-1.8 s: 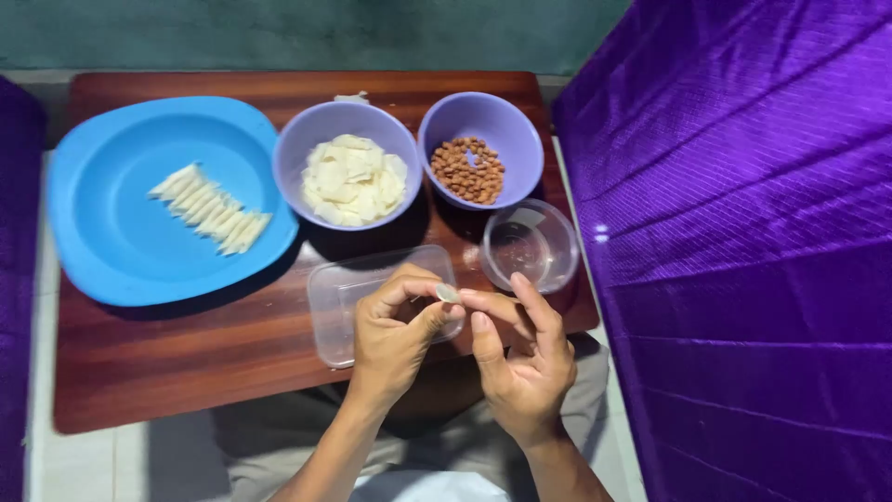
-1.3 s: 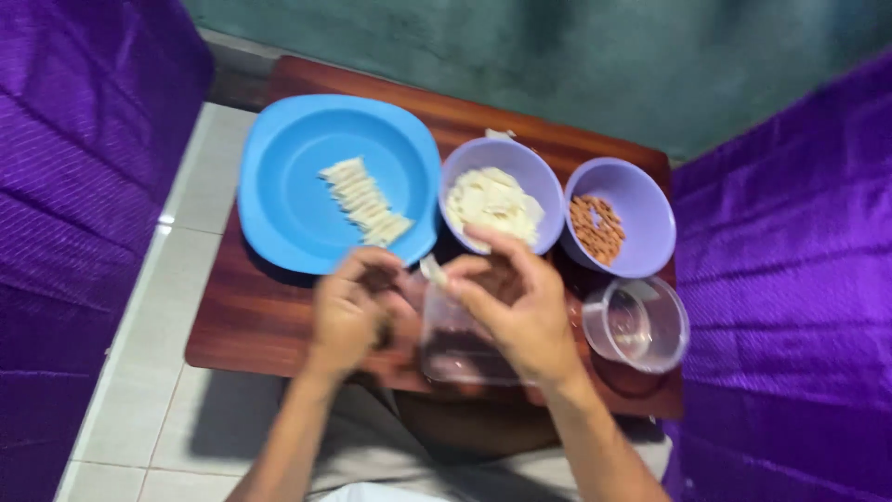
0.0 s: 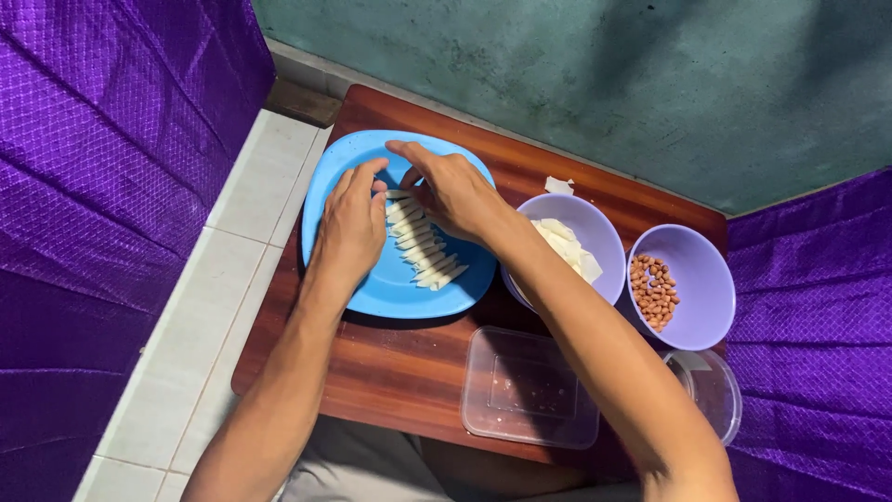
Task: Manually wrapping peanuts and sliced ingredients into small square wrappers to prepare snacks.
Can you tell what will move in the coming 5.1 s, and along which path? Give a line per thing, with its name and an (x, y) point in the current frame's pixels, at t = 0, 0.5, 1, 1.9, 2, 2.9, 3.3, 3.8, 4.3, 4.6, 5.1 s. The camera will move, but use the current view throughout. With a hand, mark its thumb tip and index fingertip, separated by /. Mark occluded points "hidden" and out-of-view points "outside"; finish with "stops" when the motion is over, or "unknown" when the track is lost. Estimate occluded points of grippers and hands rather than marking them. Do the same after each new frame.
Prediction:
small white square wrapper: hidden hidden hidden hidden hidden hidden (568, 246) (595, 251) (596, 263) (596, 292) (567, 367)
left hand: (378, 196)/(384, 162) (380, 212)/(384, 166) (370, 213)/(385, 166) (435, 212)/(462, 175) (465, 224)/(493, 188) (564, 214)/(592, 195) (570, 220)/(594, 199) (591, 248)/(602, 243) (595, 261)/(608, 258) (602, 311)/(619, 297) (569, 370)/(585, 359)
right hand: (421, 189)/(390, 144) (411, 190)/(378, 143) (415, 189)/(380, 145) (582, 224)/(565, 187) (604, 249)/(597, 232) (533, 280)/(538, 263) (580, 263)/(577, 250) (597, 266)/(606, 256) (604, 281)/(599, 248) (617, 301)/(604, 286) (576, 386)/(597, 344)

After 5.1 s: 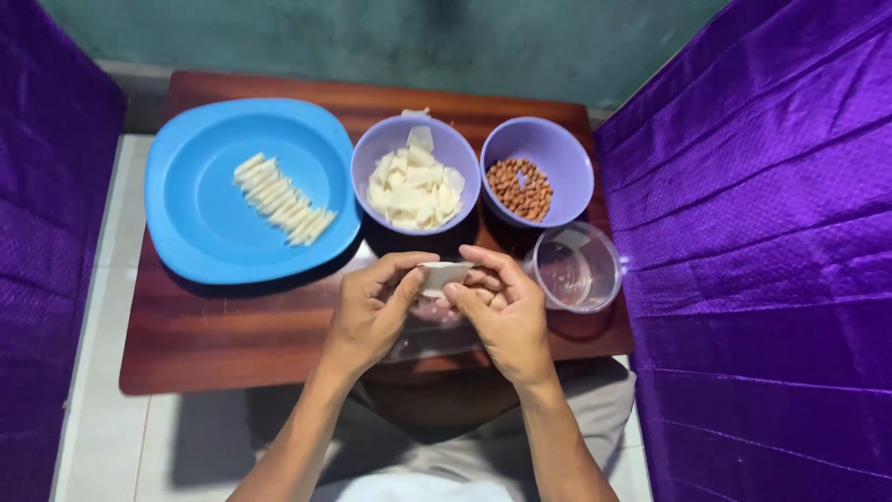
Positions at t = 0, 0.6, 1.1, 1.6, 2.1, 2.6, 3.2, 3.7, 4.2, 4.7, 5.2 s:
small white square wrapper: (443, 278) (449, 299) (450, 296) (436, 292) (438, 294) (443, 301) stops
left hand: (431, 276)/(445, 262) (438, 293)/(447, 282) (441, 290)/(450, 277) (424, 291)/(430, 280) (429, 296)/(427, 284) (456, 263)/(466, 250) (507, 207)/(510, 201) stops
right hand: (452, 291)/(464, 248) (454, 312)/(468, 266) (467, 297)/(466, 281) (445, 296)/(439, 289) (450, 297)/(444, 291) (526, 243)/(513, 230) (530, 194)/(526, 173) (554, 186)/(541, 184) (537, 185)/(534, 182) (524, 206)/(525, 205) (545, 211)/(550, 203)

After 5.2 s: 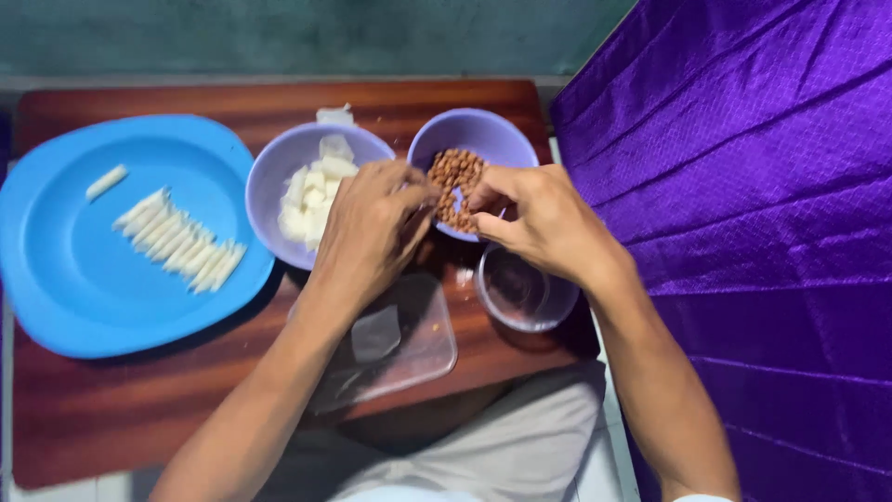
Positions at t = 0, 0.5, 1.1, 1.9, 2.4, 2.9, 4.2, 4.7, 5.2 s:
small white square wrapper: (376, 333) (376, 333) (381, 336) (376, 330) (366, 331) (351, 334) stops
pinch of brown peanuts: (468, 216) (394, 357) (382, 356) hidden hidden hidden hidden hidden hidden
left hand: (432, 212)/(435, 207) (363, 354)/(370, 339) (378, 362)/(374, 358) (372, 360)/(368, 351) (359, 359)/(358, 350) (348, 365)/(344, 356) (347, 350)/(348, 342) (345, 347)/(344, 339) (342, 348)/(341, 326)
right hand: (472, 223)/(477, 213) (402, 366)/(390, 362) (390, 365)/(383, 356) (379, 354)/(377, 353) (373, 360)/(368, 356) (367, 354)/(365, 352) (355, 350)/(353, 343) (348, 345)/(349, 339) (346, 343)/(349, 336)

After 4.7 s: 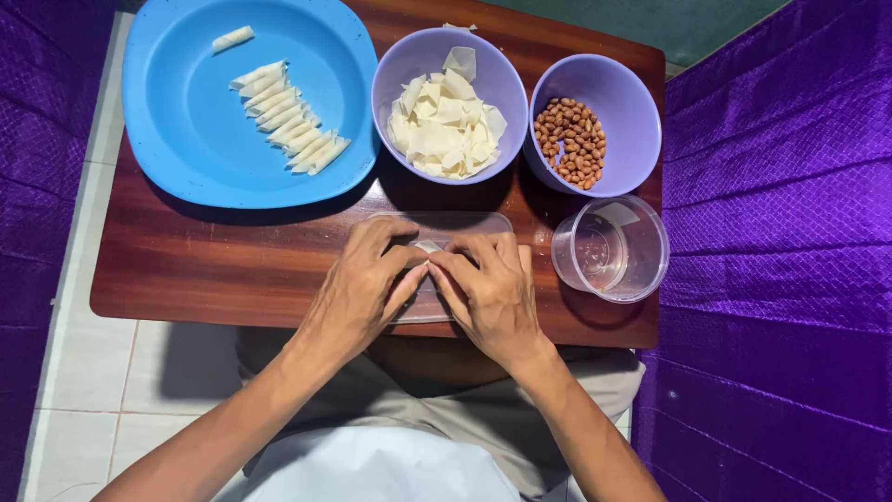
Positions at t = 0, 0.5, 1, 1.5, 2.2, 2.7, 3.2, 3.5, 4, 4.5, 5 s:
small white square wrapper: (428, 251) (425, 255) (462, 274) (469, 281) (473, 284) (489, 281) (557, 263) (583, 258) (615, 286) (611, 289) (595, 286)
left hand: (424, 267)/(423, 259) (423, 266)/(424, 246) (449, 276)/(462, 253) (466, 285)/(476, 269) (479, 293)/(467, 285) (491, 286)/(494, 286) (550, 267)/(549, 275) (576, 265)/(569, 272) (602, 292)/(594, 299) (602, 292)/(598, 298) (590, 300)/(581, 287)
right hand: (430, 265)/(430, 260) (428, 263)/(431, 258) (474, 267)/(452, 284) (477, 271)/(448, 286) (476, 284)/(471, 275) (490, 284)/(491, 277) (655, 258)/(614, 257) (662, 261)/(622, 258) (624, 292)/(616, 291) (617, 292)/(610, 297) (609, 308)/(641, 273)

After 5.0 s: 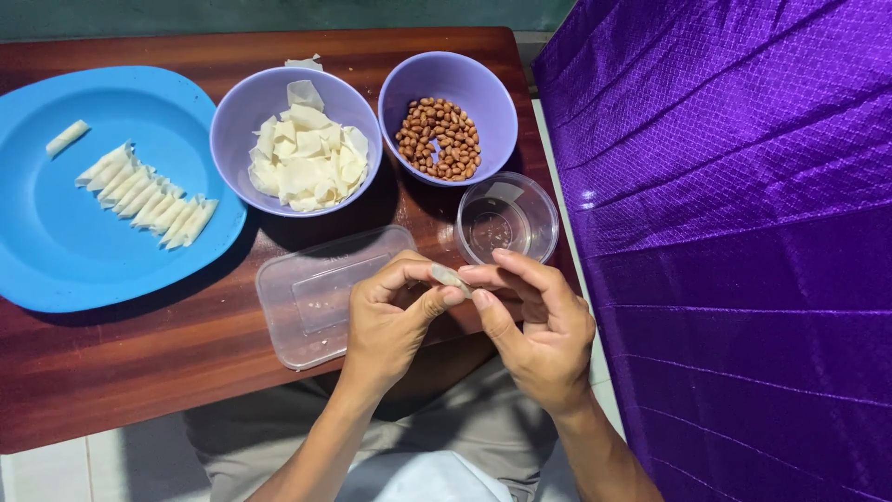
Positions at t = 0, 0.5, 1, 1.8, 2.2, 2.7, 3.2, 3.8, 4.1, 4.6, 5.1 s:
small white square wrapper: (452, 280) (415, 286) (411, 292) (80, 241) (31, 209) (19, 174) stops
left hand: (466, 291)/(458, 281) (437, 299)/(423, 291) (426, 304)/(413, 293) (73, 295)/(66, 291) outside outside (2, 205)/outside (135, 91)/(150, 47) (126, 95)/(147, 64) (144, 112)/(164, 82) (188, 151)/(194, 127)
right hand: (478, 295)/(495, 252) (442, 326)/(479, 280) (460, 324)/(502, 289) (141, 238)/(95, 160) (97, 191)/outside (75, 153)/outside (107, 120)/(54, 80) (322, 203)/(308, 190) (277, 159)/(269, 154) (257, 165)/(248, 154) (258, 159)/(251, 111)

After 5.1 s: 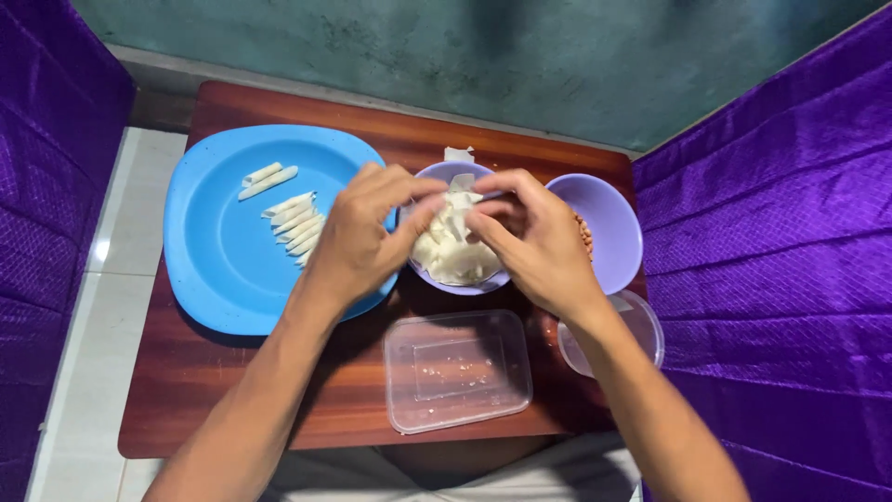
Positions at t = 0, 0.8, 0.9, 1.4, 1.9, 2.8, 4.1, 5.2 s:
small white square wrapper: (461, 202) (469, 342) (463, 359) (459, 371) (458, 327) (457, 331) (458, 339) (464, 335)
left hand: (441, 204)/(449, 189) (459, 347)/(464, 327) (463, 365)/(468, 347) (459, 369)/(458, 352) (451, 331)/(461, 310) (455, 325)/(450, 335) (460, 327)/(446, 347) (458, 343)/(472, 332)
right hand: (468, 219)/(472, 183) (483, 338)/(491, 292) (478, 345)/(487, 306) (467, 374)/(488, 327) (473, 329)/(487, 293) (468, 338)/(481, 294) (475, 338)/(488, 295) (481, 334)/(493, 294)

